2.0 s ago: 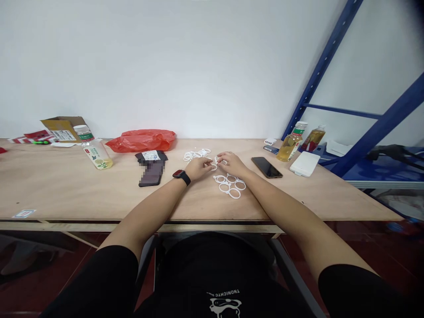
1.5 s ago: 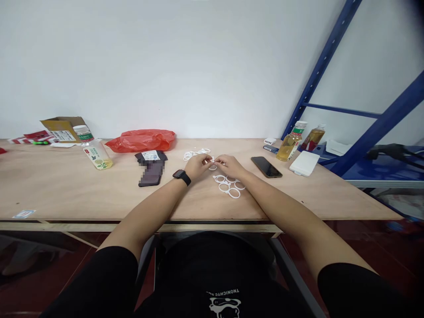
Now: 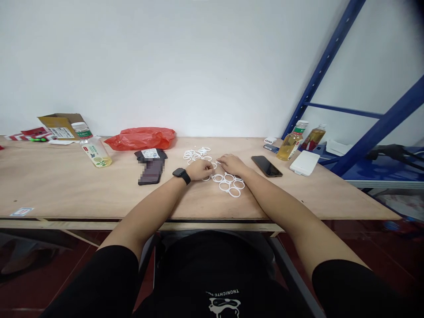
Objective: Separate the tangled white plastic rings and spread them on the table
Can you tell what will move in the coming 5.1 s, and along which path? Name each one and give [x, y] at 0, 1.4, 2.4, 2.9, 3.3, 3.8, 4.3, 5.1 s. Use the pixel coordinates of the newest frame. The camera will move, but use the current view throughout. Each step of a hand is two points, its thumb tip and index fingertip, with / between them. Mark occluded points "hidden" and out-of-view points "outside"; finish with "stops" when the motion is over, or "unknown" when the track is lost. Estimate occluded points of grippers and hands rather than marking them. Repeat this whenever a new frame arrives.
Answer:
white plastic ring: [215, 165] [213, 165] [216, 180] stops
white plastic ring: hidden hidden [210, 165] [211, 163] [212, 160] [213, 158] [211, 162] [218, 175]
left hand: [212, 171]/[211, 174] [211, 162]/[212, 163] [205, 164]/[207, 165] [211, 160]/[212, 160] [212, 161]/[215, 160] [212, 159]/[212, 158] [205, 154]/[207, 154] [193, 163]/[192, 157]

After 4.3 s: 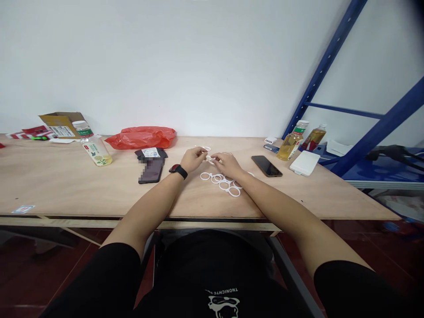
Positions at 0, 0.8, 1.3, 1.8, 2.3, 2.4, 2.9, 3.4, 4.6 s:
white plastic ring: [211, 161] [218, 174] [218, 174] [218, 174] hidden hidden hidden hidden hidden
white plastic ring: hidden [194, 158] [199, 166] [208, 163] [211, 166] [211, 166] [213, 167] [213, 167] [206, 169]
left hand: [205, 153]/[207, 153] [193, 162]/[192, 156] [199, 164]/[196, 162] [208, 161]/[210, 157] [210, 163]/[213, 162] [211, 163]/[213, 162] [210, 163]/[213, 163] [213, 161]/[212, 163] [202, 158]/[202, 157]
right hand: [214, 160]/[210, 158] [215, 165]/[212, 166] [214, 165]/[212, 165] [214, 162]/[210, 157] [214, 163]/[212, 163] [214, 162]/[212, 164] [213, 162]/[213, 164] [214, 161]/[214, 164] [210, 158]/[207, 156]

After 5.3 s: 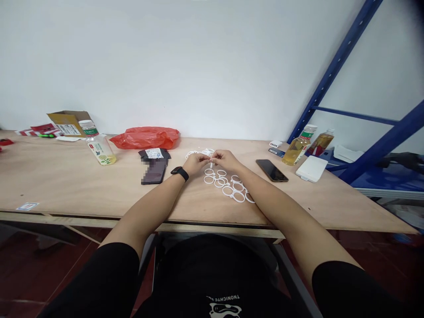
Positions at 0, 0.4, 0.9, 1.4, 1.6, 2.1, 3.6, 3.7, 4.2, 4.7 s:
white plastic ring: hidden [201, 158] [209, 158] [210, 159] [210, 159] [217, 165] hidden hidden hidden hidden
white plastic ring: hidden hidden hidden hidden hidden hidden [195, 149] [195, 148] [210, 155] [210, 157]
left hand: [210, 160]/[212, 161] [202, 162]/[204, 159] [206, 159]/[207, 160] [210, 161]/[209, 158] [210, 159]/[209, 160] [202, 160]/[202, 158] [197, 149]/[197, 150] [195, 147]/[196, 149] [210, 158]/[210, 160] [210, 159]/[209, 160]

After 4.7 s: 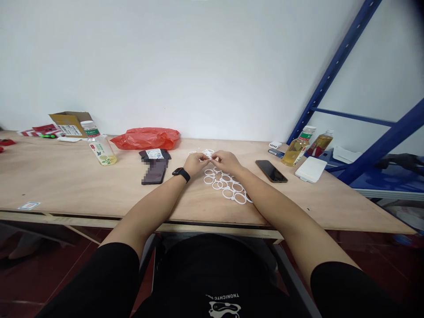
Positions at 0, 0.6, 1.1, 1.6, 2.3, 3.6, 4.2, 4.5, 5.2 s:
left hand: [210, 160]/[209, 161] [210, 160]/[209, 160] [207, 157]/[208, 157] [198, 164]/[195, 161] [205, 166]/[206, 162] [213, 163]/[208, 170] [209, 163]/[209, 160] stops
right hand: [212, 161]/[211, 159] [212, 160]/[210, 161] [214, 158]/[209, 157] [213, 167]/[218, 170] [213, 165]/[213, 165] [213, 167]/[211, 169] [212, 162]/[208, 163] stops

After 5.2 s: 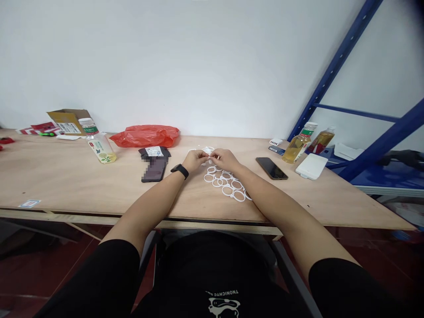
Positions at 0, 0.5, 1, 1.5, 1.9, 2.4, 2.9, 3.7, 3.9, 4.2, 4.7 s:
white plastic ring: hidden hidden [205, 161] [210, 156] [212, 157] [213, 154] hidden hidden hidden hidden hidden
white plastic ring: hidden hidden hidden hidden hidden hidden [204, 156] [212, 160] stops

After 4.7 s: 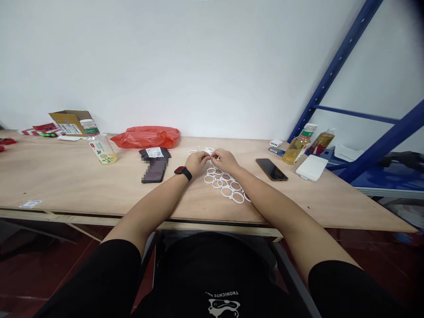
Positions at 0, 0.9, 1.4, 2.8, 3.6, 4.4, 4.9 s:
left hand: [209, 156]/[210, 158] [205, 163]/[206, 162] [210, 157]/[210, 160] [203, 153]/[202, 155] [204, 162]/[203, 157] [209, 156]/[215, 153] [209, 162]/[215, 152]
right hand: [212, 158]/[210, 158] [216, 165]/[210, 167] [210, 159]/[209, 160] [211, 159]/[211, 160] [213, 163]/[210, 164] [217, 156]/[215, 148] [214, 155]/[212, 154]

